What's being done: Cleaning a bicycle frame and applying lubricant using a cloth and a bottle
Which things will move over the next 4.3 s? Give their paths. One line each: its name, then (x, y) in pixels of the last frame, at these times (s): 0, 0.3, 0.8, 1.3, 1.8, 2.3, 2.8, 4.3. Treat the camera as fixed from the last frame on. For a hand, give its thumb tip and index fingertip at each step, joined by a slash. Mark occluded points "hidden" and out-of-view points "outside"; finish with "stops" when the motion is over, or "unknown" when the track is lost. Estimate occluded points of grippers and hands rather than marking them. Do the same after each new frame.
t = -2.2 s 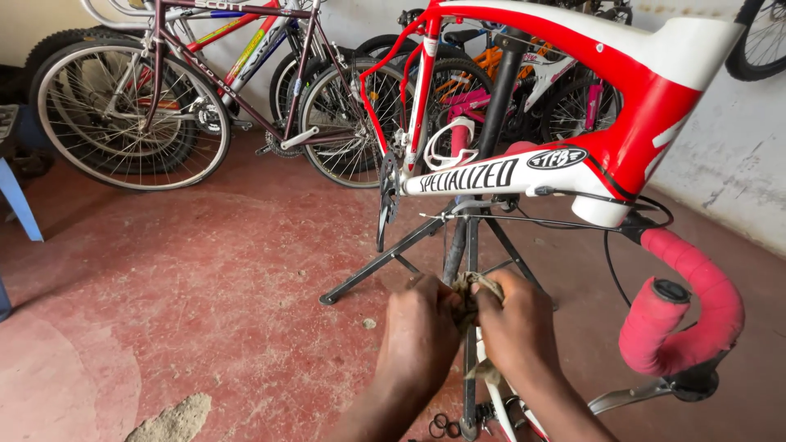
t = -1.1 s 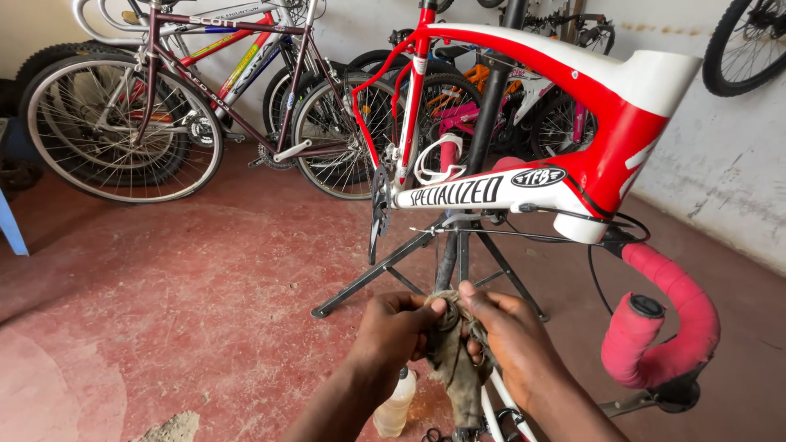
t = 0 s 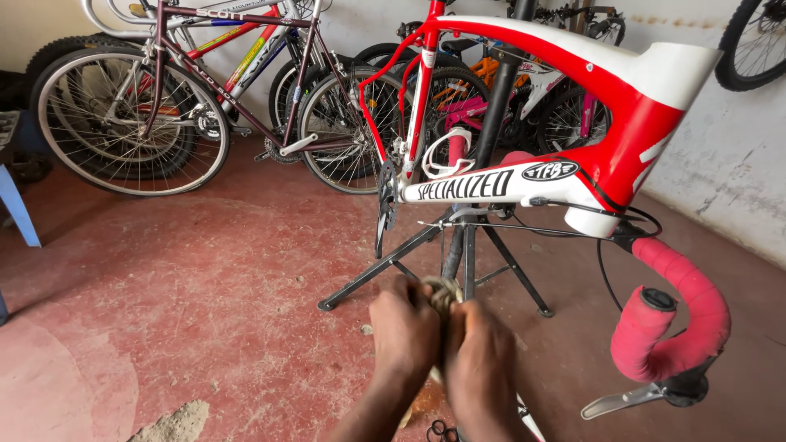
dirty olive cloth: (442, 304) (442, 287) (474, 303) (433, 319) (442, 328) (451, 323) (458, 334) (462, 322)
small dark headset ring: (435, 292) (442, 291) (456, 290) (416, 281) (437, 291) hidden hidden (441, 292)
left hand: (424, 295)/(430, 302) (425, 289)/(427, 290) (447, 286)/(453, 302) (404, 275)/(404, 274) (440, 293)/(443, 311) (447, 306)/(447, 320) (446, 306)/(455, 311) (435, 289)/(441, 292)
right hand: (447, 325)/(450, 329) (446, 305)/(457, 292) (480, 300)/(461, 298) (433, 336)/(433, 330) (446, 294)/(448, 292) (456, 308)/(458, 308) (464, 300)/(469, 304) (484, 310)/(482, 313)

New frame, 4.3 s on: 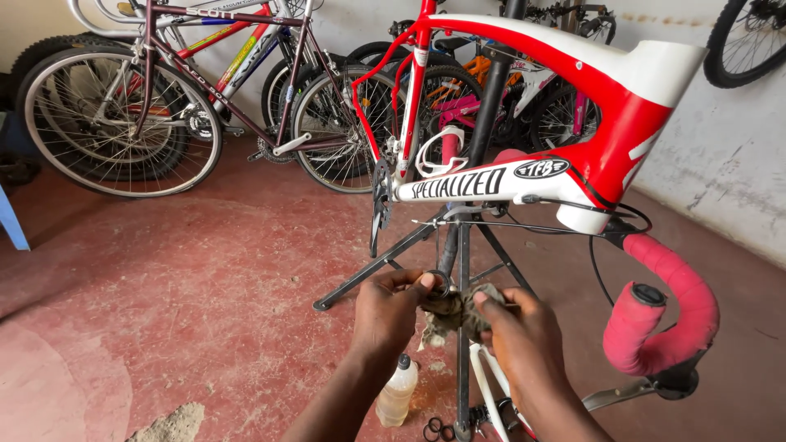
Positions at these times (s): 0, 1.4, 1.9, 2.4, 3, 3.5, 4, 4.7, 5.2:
dirty olive cloth: (457, 313) (456, 309) (436, 368) (425, 357) (418, 316) (450, 342) (408, 294) (442, 298) (440, 324)
left hand: (430, 281)/(436, 284) (449, 294)/(453, 301) (457, 283)/(449, 301) (482, 302)/(473, 335) (416, 251)/(437, 278) (450, 306)/(456, 262) (407, 341)/(431, 354) (430, 276)/(421, 259) (438, 276)/(459, 301)
right hand: (479, 301)/(477, 304) (470, 281)/(462, 286) (463, 276)/(454, 280) (476, 275)/(470, 282) (460, 268)/(449, 281) (467, 276)/(462, 291) (413, 299)/(403, 296) (438, 283)/(438, 261) (449, 271)/(442, 296)

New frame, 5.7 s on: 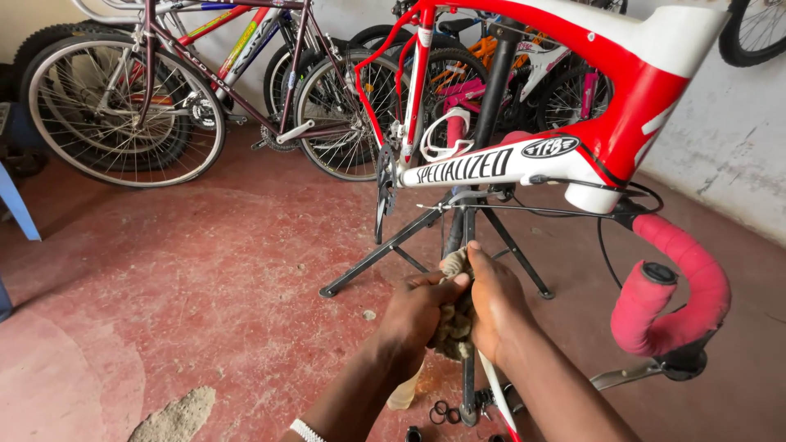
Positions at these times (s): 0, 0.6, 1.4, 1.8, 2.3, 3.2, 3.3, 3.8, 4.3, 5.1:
dirty olive cloth: (453, 309) (432, 294) (428, 302) (428, 306) (429, 305) (415, 260) (418, 264) (408, 257) (411, 300) (440, 314)
small dark headset ring: hidden hidden hidden (443, 281) (450, 284) (401, 286) (406, 289) (425, 292) (443, 294) hidden
left hand: (460, 279)/(470, 298) (434, 259)/(444, 281) (422, 254)/(436, 286) (421, 260)/(438, 286) (432, 261)/(448, 287) (369, 240)/(420, 234) (374, 241)/(428, 234) (366, 230)/(414, 242) (410, 277)/(407, 286) (445, 269)/(433, 286)
right hand: (477, 246)/(452, 268) (435, 302)/(443, 252) (430, 299)/(439, 269) (436, 300)/(442, 270) (463, 279)/(448, 277) (460, 289)/(450, 276) (443, 286)/(445, 263) (424, 279)/(434, 253) (440, 297)/(432, 292) (450, 267)/(436, 290)

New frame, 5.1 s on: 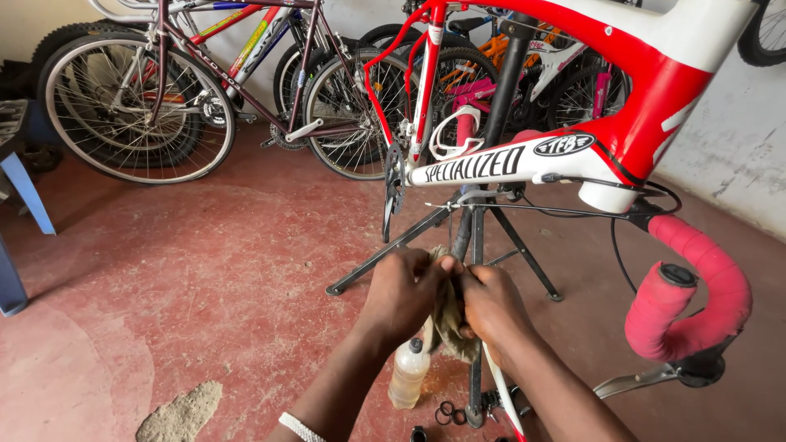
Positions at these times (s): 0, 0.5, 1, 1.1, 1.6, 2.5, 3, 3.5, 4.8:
dirty olive cloth: (450, 313) (427, 305) (436, 347) (440, 345) (433, 325) (440, 345) (454, 353) (461, 286) (437, 342)
small dark headset ring: hidden hidden (450, 294) (450, 294) (453, 295) (457, 297) (466, 268) (461, 295) hidden
left hand: (456, 267)/(443, 284) (440, 276)/(435, 265) (451, 295)/(457, 294) (454, 295)/(458, 293) (425, 287)/(423, 290) (455, 287)/(447, 274) (454, 292)/(455, 303) (454, 281)/(463, 291) (444, 284)/(445, 292)
right hand: (461, 265)/(446, 288) (447, 272)/(449, 290) (470, 278)/(464, 299) (470, 278)/(453, 303) (440, 298)/(444, 295) (467, 287)/(465, 312) (475, 272)/(470, 278) (467, 282)/(463, 307) (471, 278)/(464, 300)

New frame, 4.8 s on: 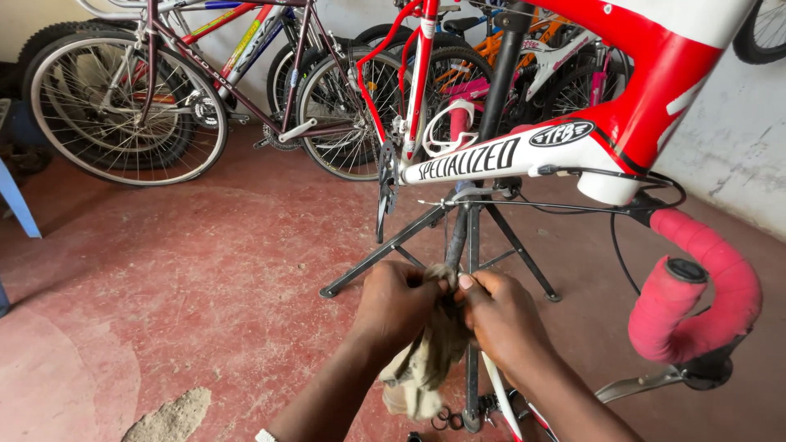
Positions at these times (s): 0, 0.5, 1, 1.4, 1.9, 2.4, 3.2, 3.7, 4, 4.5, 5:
dirty olive cloth: (432, 347) (447, 341) (444, 339) (474, 332) (453, 312) (448, 307) (453, 311) (443, 330) (438, 326) (434, 307) (428, 322)
small dark headset ring: hidden (456, 272) (436, 270) (410, 261) (439, 269) (439, 274) (443, 280) (439, 278) (430, 264) (433, 268) hidden
left hand: (439, 287)/(441, 295) (431, 286)/(448, 295) (424, 268)/(438, 267) (402, 257)/(409, 261) (430, 271)/(430, 273) (427, 278)/(437, 272) (437, 284)/(440, 288) (421, 287)/(436, 278) (423, 268)/(430, 265) (423, 278)/(437, 277) (433, 284)/(446, 294)
right hand: (467, 281)/(460, 304) (470, 271)/(457, 287) (431, 295)/(463, 270) (490, 283)/(483, 283) (448, 284)/(456, 288) (448, 304)/(451, 272) (458, 288)/(463, 290) (445, 305)/(450, 322) (462, 274)/(465, 290) (438, 289)/(442, 289) (445, 278)/(436, 258)

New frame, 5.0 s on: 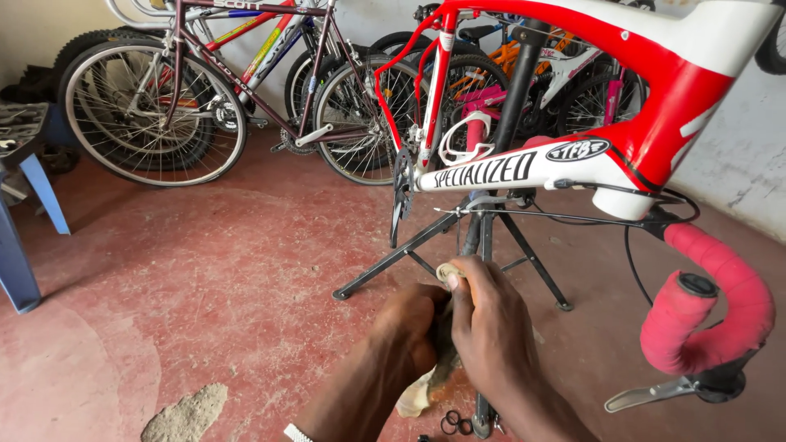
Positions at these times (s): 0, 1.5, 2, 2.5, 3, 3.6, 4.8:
dirty olive cloth: (442, 329) (445, 334) (460, 343) (429, 344) (460, 351) (433, 317) (459, 338)
small dark headset ring: hidden hidden (438, 275) (436, 285) (439, 278) (458, 276) (460, 285)
left hand: (446, 292)/(460, 302) (445, 266)/(440, 282) (420, 251)/(440, 267) (441, 265)/(436, 273) (434, 255)/(443, 274) (453, 293)/(460, 254) (458, 277)/(455, 287)
right hand: (460, 286)/(451, 266) (459, 284)/(463, 283) (485, 281)/(496, 281) (446, 303)/(438, 293) (471, 297)/(478, 255) (482, 278)/(478, 276) (464, 309)/(472, 269)

